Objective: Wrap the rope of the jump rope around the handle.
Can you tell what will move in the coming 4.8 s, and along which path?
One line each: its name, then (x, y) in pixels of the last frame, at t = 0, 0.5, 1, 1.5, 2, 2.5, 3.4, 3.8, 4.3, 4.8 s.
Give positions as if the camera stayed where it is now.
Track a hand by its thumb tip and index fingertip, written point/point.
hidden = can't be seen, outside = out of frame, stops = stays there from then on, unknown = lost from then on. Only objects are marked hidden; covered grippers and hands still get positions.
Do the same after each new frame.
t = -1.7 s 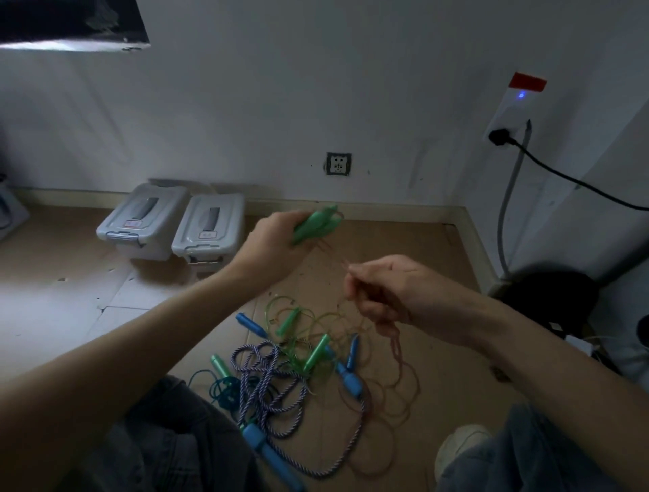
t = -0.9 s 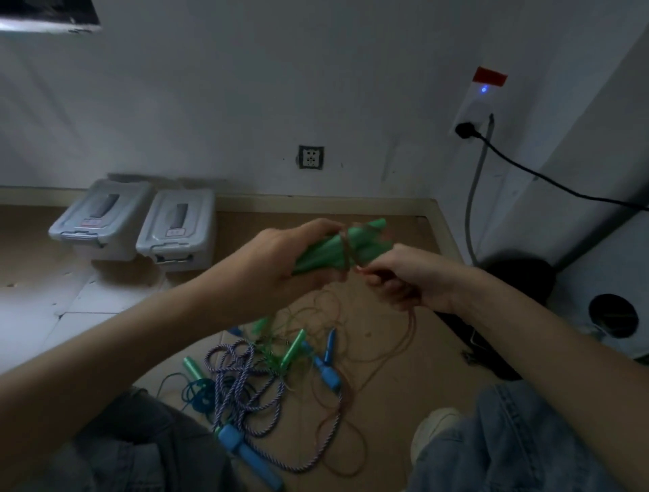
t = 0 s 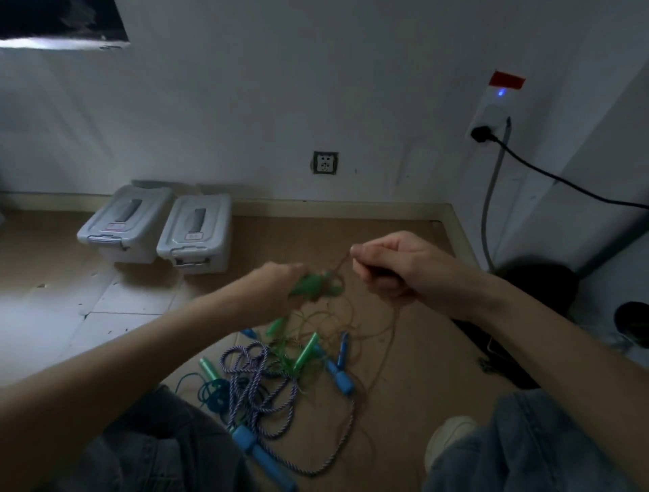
red jump rope with green handles: (318, 285) (355, 264) (280, 184) (367, 332) (315, 204) (349, 333) (334, 295) (385, 311) (326, 251) (371, 306)
left hand: (306, 295)/(311, 284) (350, 283)/(364, 236) (282, 202)/(277, 195) (350, 335)/(356, 334) (313, 225)/(317, 225) (330, 335)/(336, 323) (324, 299)/(319, 294) (355, 317)/(368, 315) (314, 258)/(311, 256) (343, 305)/(360, 308)
right hand: (346, 249)/(369, 281) (357, 287)/(387, 304) (338, 272)/(344, 299) (366, 255)/(383, 280) (336, 266)/(350, 291) (362, 240)/(381, 272) (336, 268)/(354, 298) (350, 272)/(369, 297) (345, 270)/(378, 296) (346, 259)/(370, 290)

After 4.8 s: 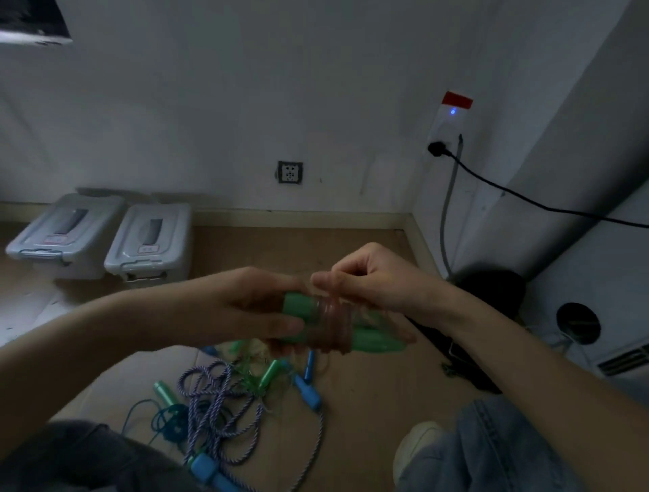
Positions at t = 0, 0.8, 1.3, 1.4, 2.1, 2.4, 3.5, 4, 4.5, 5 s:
red jump rope with green handles: (335, 325) (319, 321) (303, 237) (289, 239) (324, 283) (293, 227) (298, 255) (278, 257) (297, 277) (286, 268)
left hand: (305, 326)/(323, 327) (297, 328)/(309, 326) (281, 251)/(297, 242) (276, 252)/(283, 247) (286, 292)/(316, 295) (272, 241)/(284, 234) (300, 238)/(325, 229) (282, 224)/(309, 243) (313, 272)/(315, 265) (302, 279)/(302, 263)
right hand: (309, 276)/(334, 307) (308, 277)/(346, 305) (320, 249)/(350, 297) (304, 277)/(341, 309) (312, 249)/(319, 294) (319, 253)/(328, 279) (342, 224)/(347, 258) (353, 205)/(342, 204) (327, 262)/(314, 275) (328, 259)/(301, 265)

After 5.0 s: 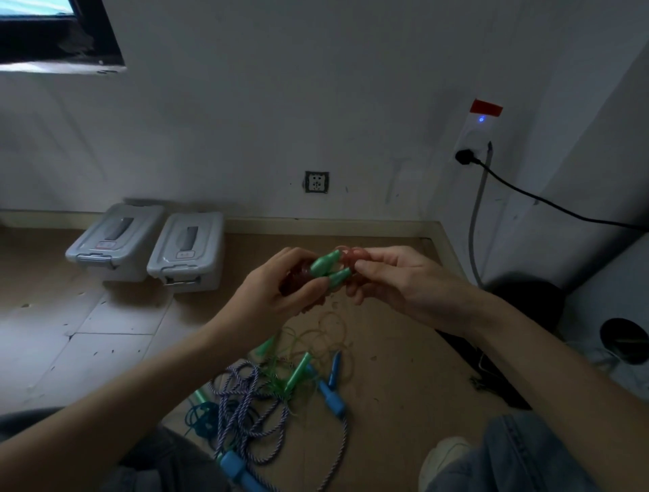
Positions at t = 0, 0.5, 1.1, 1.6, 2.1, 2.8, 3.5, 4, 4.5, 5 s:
red jump rope with green handles: (314, 275) (308, 306) (316, 301) (312, 302) (306, 302) (317, 320) (323, 315) (295, 323) (313, 301) (313, 301)
left hand: (329, 285)/(329, 270) (319, 317)/(327, 302) (325, 312)/(336, 294) (322, 312)/(332, 297) (324, 309)/(327, 302) (326, 324)/(329, 316) (334, 303)/(328, 318) (300, 300)/(299, 313) (284, 332)/(288, 331) (264, 423)/(253, 404)
right hand: (354, 266)/(328, 272) (329, 300)/(316, 307) (356, 292)/(339, 288) (344, 300)/(334, 291) (329, 308)/(321, 300) (348, 276)/(350, 278) (346, 290)/(357, 278) (322, 310)/(318, 312) (333, 303)/(330, 306) (308, 400)/(311, 383)

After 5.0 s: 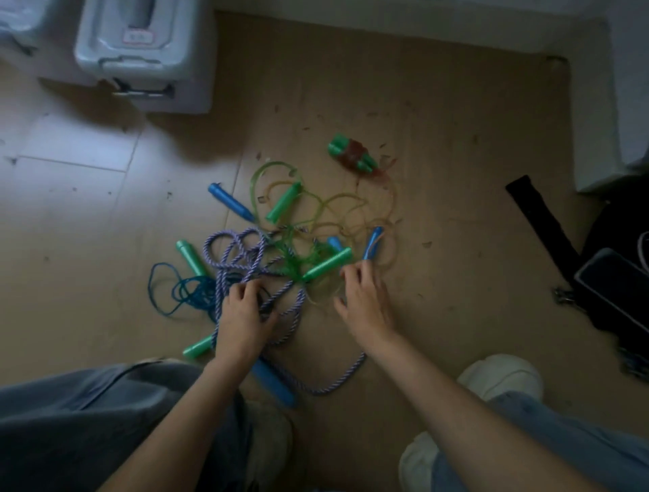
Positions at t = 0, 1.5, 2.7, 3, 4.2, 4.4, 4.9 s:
green jump rope with green handles: (299, 254) (617, 53) (519, 284) (482, 267) (388, 274) (436, 224) (551, 368)

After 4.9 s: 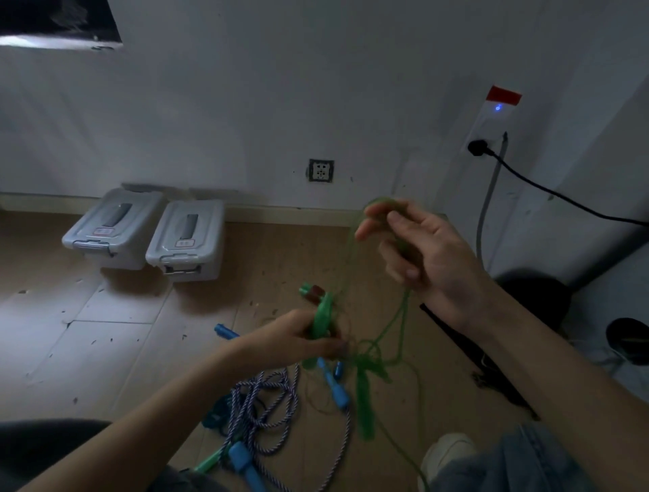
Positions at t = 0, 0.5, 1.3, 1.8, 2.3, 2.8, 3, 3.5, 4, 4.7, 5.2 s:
green jump rope with green handles: (363, 345) (309, 298) (310, 301) (349, 275) (345, 300) (342, 294) (334, 303) (339, 319) (324, 316) (334, 388) (326, 335)
left hand: (340, 342)/(344, 348) (302, 279)/(296, 267) (309, 265)/(317, 257) (293, 273)/(295, 281) (340, 294)/(341, 279) (333, 308)/(335, 256) (334, 310)/(328, 261) (348, 319)/(343, 257) (318, 324)/(317, 302) (334, 358)/(334, 366) (324, 274)/(336, 254)
right hand: (383, 217)/(362, 216) (381, 270)/(368, 277) (319, 317)/(312, 289) (367, 265)/(360, 268) (354, 281)/(340, 282) (352, 271)/(341, 263) (334, 288)/(334, 268) (346, 276)/(346, 241) (355, 263)/(349, 263) (419, 218)/(405, 225) (356, 270)/(354, 265)

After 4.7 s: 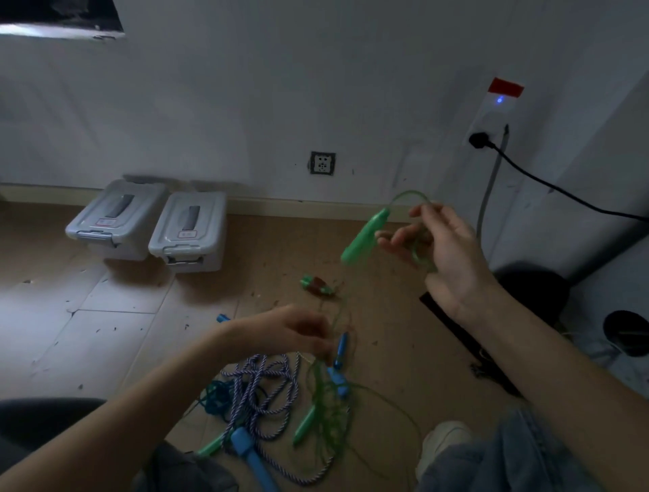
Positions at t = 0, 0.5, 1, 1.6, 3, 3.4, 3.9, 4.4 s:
green jump rope with green handles: (335, 370) (327, 319) (352, 300) (359, 292) (334, 291) (347, 283) (339, 278) (340, 289)
left hand: (335, 343)/(335, 350) (325, 260)/(338, 241) (345, 308)/(345, 292) (355, 283)/(350, 279) (337, 276)/(341, 283) (350, 274)/(343, 282) (332, 270)/(343, 271) (308, 267)/(308, 264)
right hand: (419, 206)/(405, 212) (357, 257)/(355, 253) (358, 261)/(360, 263) (363, 242)/(348, 246) (333, 297)/(339, 297) (349, 271)/(355, 273) (345, 275)/(353, 274) (342, 277)/(349, 275)

